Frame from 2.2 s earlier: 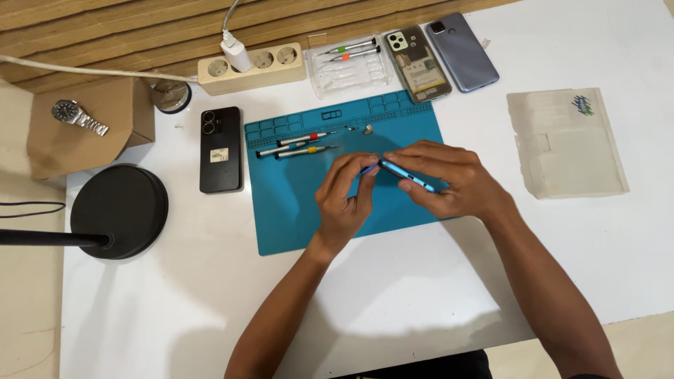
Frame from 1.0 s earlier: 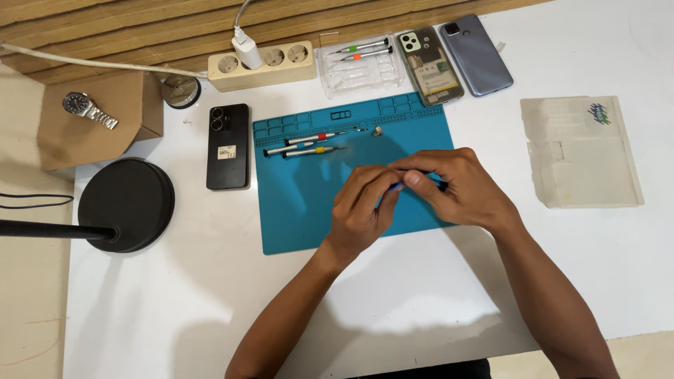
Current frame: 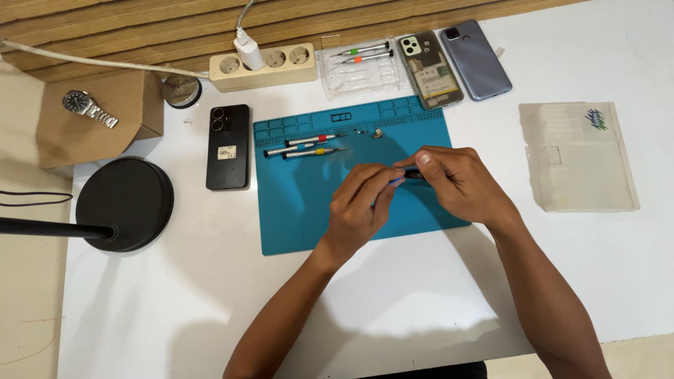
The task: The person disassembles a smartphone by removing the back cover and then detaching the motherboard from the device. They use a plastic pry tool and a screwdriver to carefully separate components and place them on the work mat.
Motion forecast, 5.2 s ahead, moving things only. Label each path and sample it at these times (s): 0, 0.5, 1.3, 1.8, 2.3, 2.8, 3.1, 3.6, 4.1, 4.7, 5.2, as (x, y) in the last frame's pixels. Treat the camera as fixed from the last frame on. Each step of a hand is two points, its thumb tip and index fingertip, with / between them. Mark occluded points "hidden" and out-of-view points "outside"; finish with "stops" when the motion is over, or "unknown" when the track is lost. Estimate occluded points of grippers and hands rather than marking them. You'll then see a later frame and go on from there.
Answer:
smartphone body with battery and motherboard: (415, 175) (411, 172) (412, 170) (411, 170) (410, 167) (408, 165) (410, 164) (425, 162) (433, 167) (414, 162) (391, 159)
blue plastic pry pick: (397, 181) (378, 172) (378, 171) (371, 166) (363, 163) (356, 162) (358, 159) (367, 162) (353, 167) (334, 173) (334, 173)
left hand: (402, 180)/(401, 173) (382, 176)/(382, 167) (379, 174)/(380, 165) (371, 172)/(371, 162) (361, 168)/(362, 157) (359, 163)/(359, 152) (362, 160)/(363, 150) (377, 161)/(376, 155) (380, 166)/(376, 149) (394, 175)/(369, 148) (409, 187)/(377, 136)
right hand: (420, 154)/(402, 170) (422, 146)/(403, 164) (426, 143)/(407, 161) (427, 141)/(407, 161) (437, 131)/(413, 154) (445, 128)/(420, 155) (454, 126)/(431, 160) (485, 123)/(440, 148) (496, 132)/(441, 147) (477, 159)/(425, 147) (406, 200)/(403, 154)

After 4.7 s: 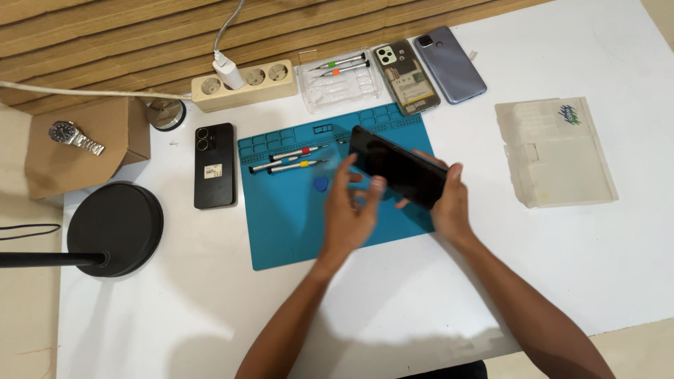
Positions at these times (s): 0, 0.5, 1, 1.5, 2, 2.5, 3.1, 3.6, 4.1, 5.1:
smartphone body with battery and motherboard: (399, 167) (376, 166) (369, 168) (357, 162) (357, 165) (358, 166) (364, 169) (368, 205) (372, 197) (372, 198)
phone back cover, blue with black inside: hidden (380, 164) (391, 152) (403, 143) (472, 130) (461, 149) stops
left hand: (380, 181)/(355, 157) (397, 193)/(362, 144) (380, 186)/(362, 140) (370, 169)/(359, 139) (365, 164)/(359, 144) (367, 164)/(359, 142) (374, 164)/(373, 152) (376, 211)/(370, 184) (384, 205)/(379, 169) (331, 186)/(327, 172)
right hand: (459, 161)/(410, 152) (393, 206)/(387, 161) (415, 178)/(399, 152) (436, 155)/(414, 146) (483, 147)/(485, 140) (484, 169)/(489, 148) (467, 163)/(485, 144) (461, 162)/(477, 141) (461, 161)/(479, 138) (385, 221)/(401, 156)

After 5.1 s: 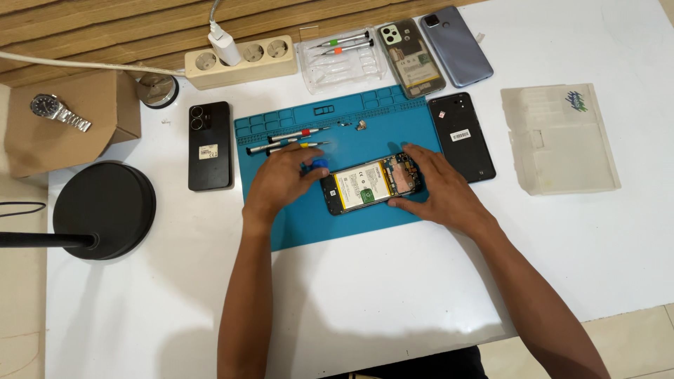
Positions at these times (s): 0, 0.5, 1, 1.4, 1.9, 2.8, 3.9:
blue plastic pry pick: (319, 164) (295, 175) stops
silver screwdriver with blue band: (273, 146) (273, 146) (273, 144) (272, 146) (268, 147) (297, 124) (343, 144)
left hand: (330, 171)/(326, 156) (297, 174)/(298, 157) (268, 156)/(264, 136) (256, 146)/(259, 137) (247, 143)/(249, 134) (320, 119)/(291, 74) (368, 145)/(328, 94)
right hand: (384, 207)/(402, 141) (378, 209)/(396, 140) (387, 209)/(402, 144) (388, 209)/(400, 146) (389, 209)/(401, 146) (373, 204)/(390, 136) (365, 202)/(368, 182)

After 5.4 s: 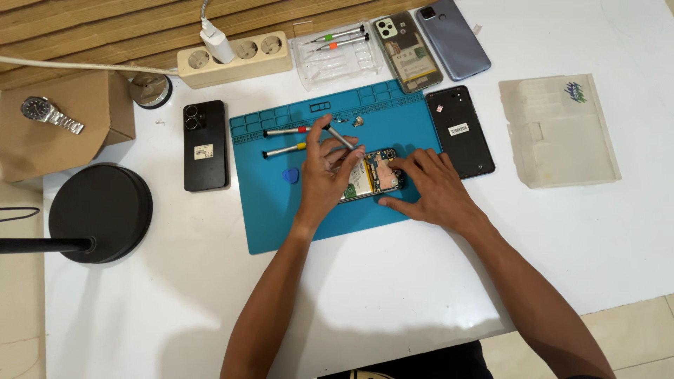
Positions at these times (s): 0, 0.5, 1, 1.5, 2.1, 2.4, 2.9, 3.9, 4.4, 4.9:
blue plastic pry pick: (291, 175) (291, 175) (291, 175) (291, 175) (346, 173) (378, 172) (384, 162) stops
silver screwdriver with blue band: (344, 142) (361, 151) (320, 155) (290, 158) (281, 156) stops
left hand: (368, 141)/(331, 95) (382, 151)/(364, 104) (392, 164)/(399, 135) (284, 160)/(286, 151) (301, 181)/(291, 172) (377, 171)/(376, 163) (364, 141)/(363, 136) (366, 144)/(364, 140) stops
right hand: (373, 208)/(385, 161) (374, 189)/(381, 157) (377, 187)/(383, 134) (384, 176)/(385, 140) (386, 172)/(386, 143) (378, 181)/(373, 150) (375, 156)/(376, 141) (372, 157)/(376, 151) (374, 153)/(378, 150) (375, 154)/(381, 151)

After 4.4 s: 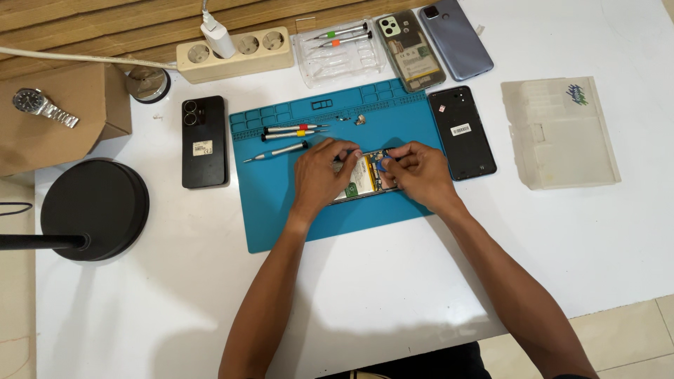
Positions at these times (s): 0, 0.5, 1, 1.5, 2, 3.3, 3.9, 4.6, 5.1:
smartphone body with battery and motherboard: (355, 177) (355, 176) (356, 176) (354, 175) (355, 176) (358, 175) (359, 175) (344, 151) (332, 153)
blue plastic pry pick: (383, 164) (382, 165) (379, 165) (386, 167) (384, 170) (403, 160) (406, 155) (418, 144) (405, 153)
left hand: (368, 144)/(366, 141) (368, 144)/(366, 141) (368, 143)/(365, 139) (366, 145)/(364, 139) (367, 143)/(364, 138) (372, 180)/(385, 170) (384, 196)/(382, 172) (377, 153)/(372, 120) (300, 115)/(348, 99)
right hand: (375, 152)/(379, 149) (376, 153)/(382, 150) (371, 151)/(377, 149) (377, 162)/(380, 157) (378, 163)/(381, 162) (394, 151)/(398, 144) (398, 148)/(402, 140) (414, 126)/(414, 121) (400, 136)/(399, 131)

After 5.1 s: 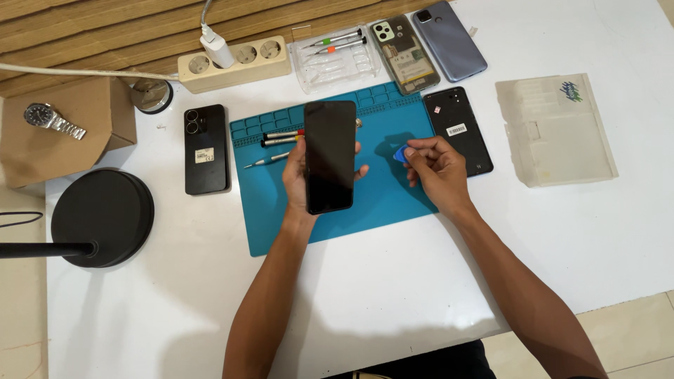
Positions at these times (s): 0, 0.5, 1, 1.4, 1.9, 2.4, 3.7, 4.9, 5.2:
smartphone body with battery and motherboard: (330, 157) (332, 159) (327, 157) (339, 158) (352, 173) stops
blue plastic pry pick: (401, 155) (401, 155) (401, 155) (405, 151) (415, 144) (396, 152) (354, 156) stops
left hand: (298, 121)/(344, 104) (298, 122)/(349, 100) (291, 119)/(342, 96) (356, 137)/(359, 111) (384, 196)/(386, 164) (388, 198)/(381, 147) (366, 148)/(358, 140) (363, 150)/(356, 145) (365, 151)/(357, 148)
right hand: (397, 138)/(396, 133) (396, 138)/(395, 134) (396, 138)/(394, 132) (400, 132)/(400, 128) (412, 126)/(413, 117) (389, 143)/(393, 127) (347, 200)/(355, 169) (367, 195)/(374, 141) (368, 195)/(373, 144)

